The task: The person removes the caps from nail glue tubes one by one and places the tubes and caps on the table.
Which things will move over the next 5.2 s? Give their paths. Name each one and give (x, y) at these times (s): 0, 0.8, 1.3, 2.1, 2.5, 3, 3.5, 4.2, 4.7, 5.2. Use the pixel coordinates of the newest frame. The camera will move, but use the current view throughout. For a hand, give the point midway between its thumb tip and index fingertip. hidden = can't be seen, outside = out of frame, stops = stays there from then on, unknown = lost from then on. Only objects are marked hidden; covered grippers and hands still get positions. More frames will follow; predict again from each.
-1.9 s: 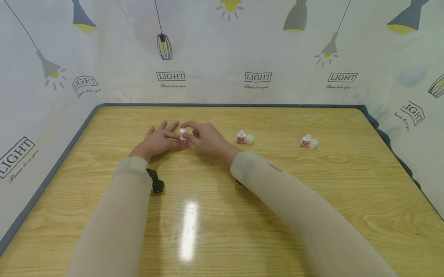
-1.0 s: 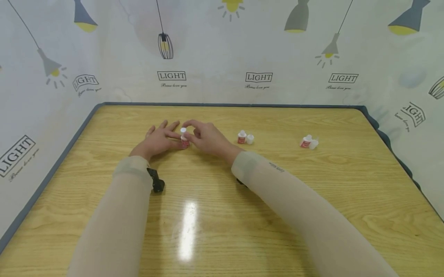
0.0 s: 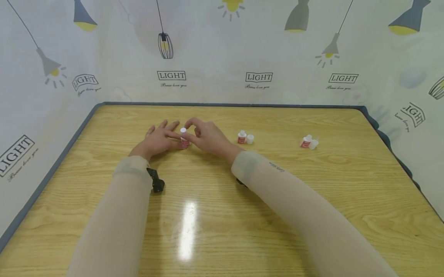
white nail glue cap with brush: (183, 131) (184, 131) (184, 129) (189, 123) (191, 122) (197, 119) (194, 122) (192, 128) (193, 131) (193, 139)
right hand: (186, 132) (185, 132) (185, 131) (190, 125) (191, 123) (197, 121) (196, 123) (194, 130) (195, 134) (195, 141)

